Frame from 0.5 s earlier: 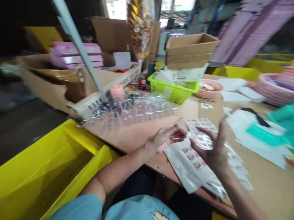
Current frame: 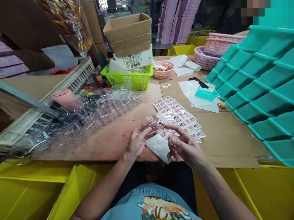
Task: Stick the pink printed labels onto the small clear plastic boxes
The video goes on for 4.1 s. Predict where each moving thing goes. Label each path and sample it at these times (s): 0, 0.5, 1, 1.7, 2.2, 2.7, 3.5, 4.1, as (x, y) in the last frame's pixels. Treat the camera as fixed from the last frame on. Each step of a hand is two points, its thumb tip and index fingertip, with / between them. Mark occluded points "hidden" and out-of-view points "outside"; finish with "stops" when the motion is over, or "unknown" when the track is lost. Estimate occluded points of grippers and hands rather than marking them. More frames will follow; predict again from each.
small clear plastic box: (149, 126) (153, 129) (153, 129) (153, 129) (154, 130) stops
pink printed label: (157, 124) (156, 129) (157, 129) (156, 129) (156, 131) (157, 131) (156, 132) (172, 157)
left hand: (152, 128)/(152, 122) (158, 133)/(158, 127) (157, 133)/(157, 126) (156, 134)/(156, 128) (156, 135)/(156, 129) (157, 136)/(157, 130) (149, 125)/(157, 126) (151, 124)/(160, 126)
right hand: (172, 137)/(166, 126) (172, 142)/(164, 132) (171, 140)/(163, 133) (169, 139)/(162, 132) (167, 137)/(162, 134) (163, 131)/(164, 135) (161, 132)/(162, 135) (175, 158)/(170, 153)

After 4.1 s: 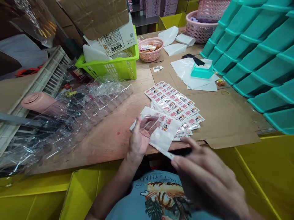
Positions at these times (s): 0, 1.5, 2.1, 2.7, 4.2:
small clear plastic box: (150, 124) (157, 126) (157, 126) (154, 124) hidden
white backing sheet with a few pink labels: (157, 130) (157, 130) (157, 130) (157, 130) (171, 130)
pink printed label: (169, 155) (160, 125) (160, 126) (158, 124) hidden
left hand: (143, 117)/(155, 118) (147, 119)/(156, 119) (148, 119)/(155, 119) (154, 123)/(159, 121) (161, 120)/(160, 121)
right hand: (173, 155)/(166, 152) (169, 123)/(171, 125) (167, 125)/(170, 127) (163, 125)/(167, 128) (279, 130)/(289, 113)

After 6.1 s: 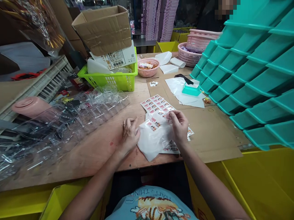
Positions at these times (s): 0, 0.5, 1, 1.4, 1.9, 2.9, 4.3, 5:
small clear plastic box: hidden hidden hidden hidden (3, 170) (78, 150) (132, 135) (143, 142)
white backing sheet with a few pink labels: (155, 134) (136, 131) (118, 131) stops
pink printed label: (168, 116) (159, 114) (153, 116) (148, 118) (141, 120) (81, 127) (137, 110) (146, 144)
nested stack of clear plastic boxes: (83, 125) (83, 125) (83, 125) (83, 125) (85, 120) (91, 119) stops
left hand: (144, 130)/(147, 122) (149, 136)/(150, 119) (101, 147)/(98, 133) outside (21, 167)/outside (79, 173)/(75, 167) (134, 155)/(138, 144) (133, 137)/(139, 137)
right hand: (169, 113)/(168, 115) (162, 121)/(160, 117) unknown

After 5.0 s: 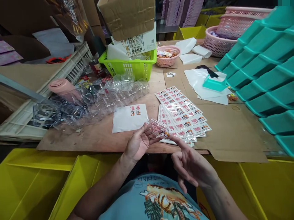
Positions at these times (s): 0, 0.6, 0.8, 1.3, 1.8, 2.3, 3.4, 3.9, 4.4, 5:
white backing sheet with a few pink labels: (130, 118) (130, 118) (130, 118) (130, 118) (130, 118) (130, 118) (130, 118) (130, 118) (131, 118) (150, 130)
left hand: (147, 124)/(154, 124) (146, 124)/(154, 125) (146, 124)/(154, 124) (151, 126)/(154, 126) (156, 128)/(158, 125) (155, 123)/(158, 122) (137, 129)/(136, 121) (82, 117)/(77, 108) (124, 125)/(123, 125) (142, 123)/(142, 121)
right hand: (187, 150)/(167, 136) (181, 147)/(165, 134) (180, 146)/(164, 134) (175, 145)/(162, 132) (166, 147)/(164, 130) (171, 141)/(177, 124) unknown

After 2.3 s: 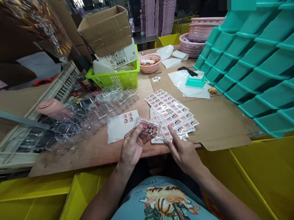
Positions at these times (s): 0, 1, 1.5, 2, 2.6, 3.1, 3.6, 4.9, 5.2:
white backing sheet with a few pink labels: (123, 126) (123, 126) (123, 126) (124, 126) (141, 133) (146, 129) (147, 133) (128, 129) (128, 129)
pink printed label: hidden hidden hidden hidden hidden (140, 117) (141, 120) (159, 100) (137, 110)
left hand: (143, 126)/(146, 124) (127, 135)/(127, 128) (73, 134)/(67, 126) (117, 134)/(116, 134) (131, 128)/(133, 127) (142, 124)/(144, 122) (142, 125)/(143, 126) (24, 157)/outside (23, 160)/(5, 163)

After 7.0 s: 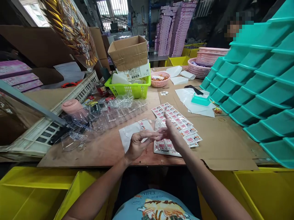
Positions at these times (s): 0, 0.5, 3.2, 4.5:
small clear plastic box: (157, 131) (153, 138) hidden hidden
full sheet of pink printed labels: (172, 117) (172, 117) (172, 117) (177, 137)
pink printed label: (165, 114) (157, 140) hidden hidden
left hand: (153, 138)/(158, 136) (158, 142)/(158, 134) (177, 131)/(173, 128) (163, 121)/(160, 118)
right hand: (166, 120)/(164, 115) (182, 145)/(163, 143) unknown

